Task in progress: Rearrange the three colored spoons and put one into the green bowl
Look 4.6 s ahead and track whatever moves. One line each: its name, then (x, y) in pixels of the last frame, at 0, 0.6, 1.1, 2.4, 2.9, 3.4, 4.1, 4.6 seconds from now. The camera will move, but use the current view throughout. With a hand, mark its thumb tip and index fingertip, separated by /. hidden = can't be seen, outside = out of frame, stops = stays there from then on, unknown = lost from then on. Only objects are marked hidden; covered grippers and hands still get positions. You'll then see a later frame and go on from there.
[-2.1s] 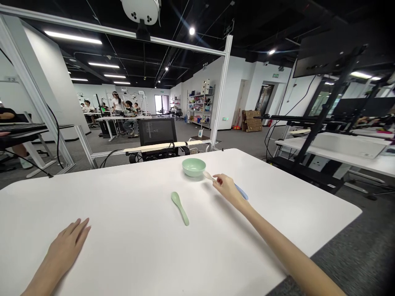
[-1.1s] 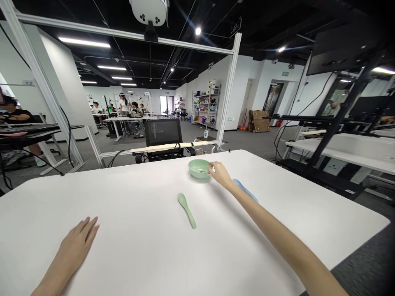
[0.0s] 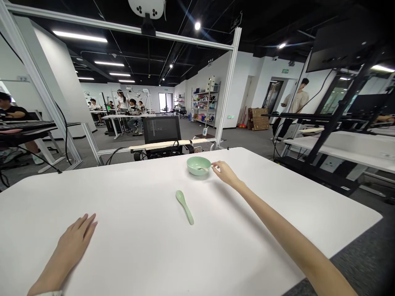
beige spoon: (204, 169) (200, 168) (219, 174) (236, 190) (236, 190) (233, 188) (241, 186) (241, 186)
blue spoon: (247, 187) (247, 187) (247, 187) (216, 193) (216, 193) (217, 196) stops
right hand: (213, 168)/(210, 167) (200, 168)/(200, 169) (221, 176)/(219, 172) (213, 192)/(222, 202) (214, 192)/(220, 203) (233, 188)/(234, 190) (238, 183)/(240, 189) (238, 183)/(241, 189)

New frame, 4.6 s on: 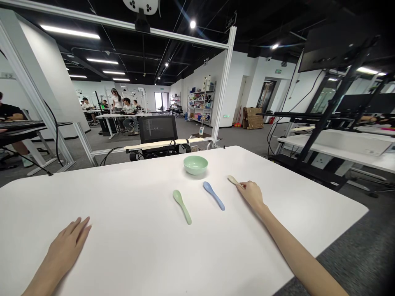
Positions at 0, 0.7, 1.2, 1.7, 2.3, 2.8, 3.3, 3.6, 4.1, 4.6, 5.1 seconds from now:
beige spoon: (238, 184) (237, 183) (239, 185) (239, 185) (239, 185) (239, 185) (239, 185) (239, 185) (237, 182) (235, 178) (198, 164)
right hand: (234, 181)/(237, 187) (237, 182)/(238, 182) (216, 192)/(216, 188) (215, 192)/(216, 188) (215, 192)/(215, 189) (216, 191)/(215, 188) (219, 186)/(214, 183) (219, 186)/(214, 185) (227, 183)/(222, 179) (234, 177)/(234, 181) (203, 164)/(201, 164)

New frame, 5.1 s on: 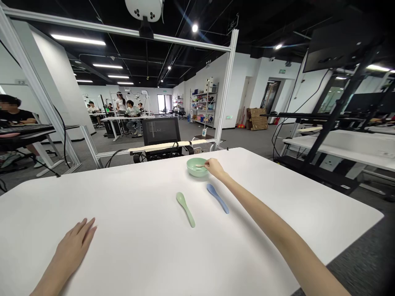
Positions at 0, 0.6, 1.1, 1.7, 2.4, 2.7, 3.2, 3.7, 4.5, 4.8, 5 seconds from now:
beige spoon: (201, 166) (204, 169) (204, 170) (204, 170) (201, 169) (217, 161) (241, 185) stops
blue spoon: (218, 197) (218, 197) (218, 197) (218, 197) (218, 197) (218, 197) (218, 197) (218, 197) (216, 196) (197, 199) (180, 208)
left hand: (93, 230)/(92, 221) (92, 231)/(92, 221) (92, 230)/(91, 221) (92, 230)/(91, 221) (92, 231)/(92, 221) (92, 229)/(91, 221) (92, 230)/(91, 221) (90, 231)/(91, 221) (106, 221)/(110, 213) (170, 209)/(170, 218) (186, 206)/(181, 220)
right hand: (207, 166)/(204, 166) (208, 162)/(206, 162) (226, 190)/(221, 185) (225, 185)/(221, 182) (202, 168)/(203, 168) (218, 162)/(217, 164) (245, 184)/(242, 186) (245, 187)/(244, 188) (218, 196)/(217, 188) (198, 206)/(195, 192) (179, 217)/(177, 201)

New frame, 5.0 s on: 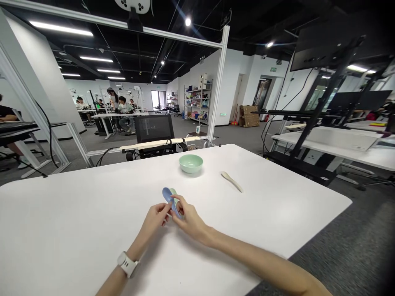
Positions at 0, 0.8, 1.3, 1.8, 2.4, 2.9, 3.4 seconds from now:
green spoon: (175, 195) (205, 191) stops
left hand: (177, 201)/(173, 215) (170, 201)/(172, 208) (172, 202)/(173, 209) (174, 201)/(173, 209) (178, 204)/(172, 206) (178, 205)/(173, 202) unknown
right hand: (171, 212)/(169, 196) (206, 194)/(202, 182) (209, 195)/(206, 184) (209, 196)/(206, 184) (209, 195)/(206, 184) stops

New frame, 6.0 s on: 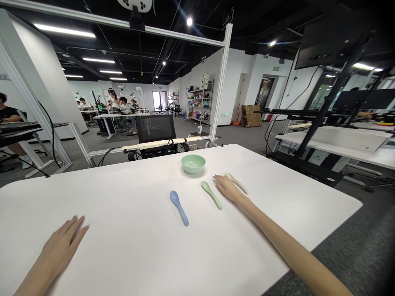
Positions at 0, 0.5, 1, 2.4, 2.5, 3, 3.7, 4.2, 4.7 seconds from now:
beige spoon: (237, 183) (237, 183) (237, 183) (195, 166) stops
right hand: (217, 183)/(212, 179) (215, 184)/(210, 182) (227, 177)/(224, 175) (196, 165)/(198, 164) (197, 162)/(199, 162) (217, 181)/(212, 178) (216, 186)/(211, 184) (213, 170)/(210, 168) (197, 165)/(198, 166)

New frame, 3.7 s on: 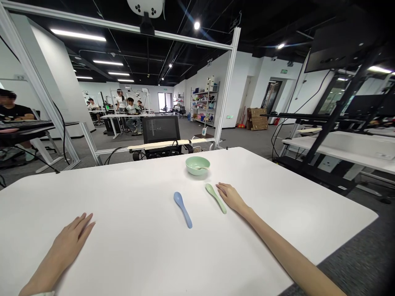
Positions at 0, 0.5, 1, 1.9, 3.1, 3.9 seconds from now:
beige spoon: (202, 169) (202, 169) (201, 167) (164, 198) (178, 211) (181, 212)
blue spoon: (183, 210) (183, 210) (183, 210) (183, 210) (242, 184) (245, 185)
left hand: (91, 225)/(89, 217) (91, 225)/(89, 216) (91, 226)/(91, 216) (169, 194)/(171, 205) (180, 207)/(173, 204) (182, 207)/(175, 203)
right hand: (219, 189)/(214, 186) (217, 173)/(214, 170) (201, 167)/(201, 168) (170, 200)/(168, 202) (240, 185)/(238, 179) (242, 186)/(244, 187)

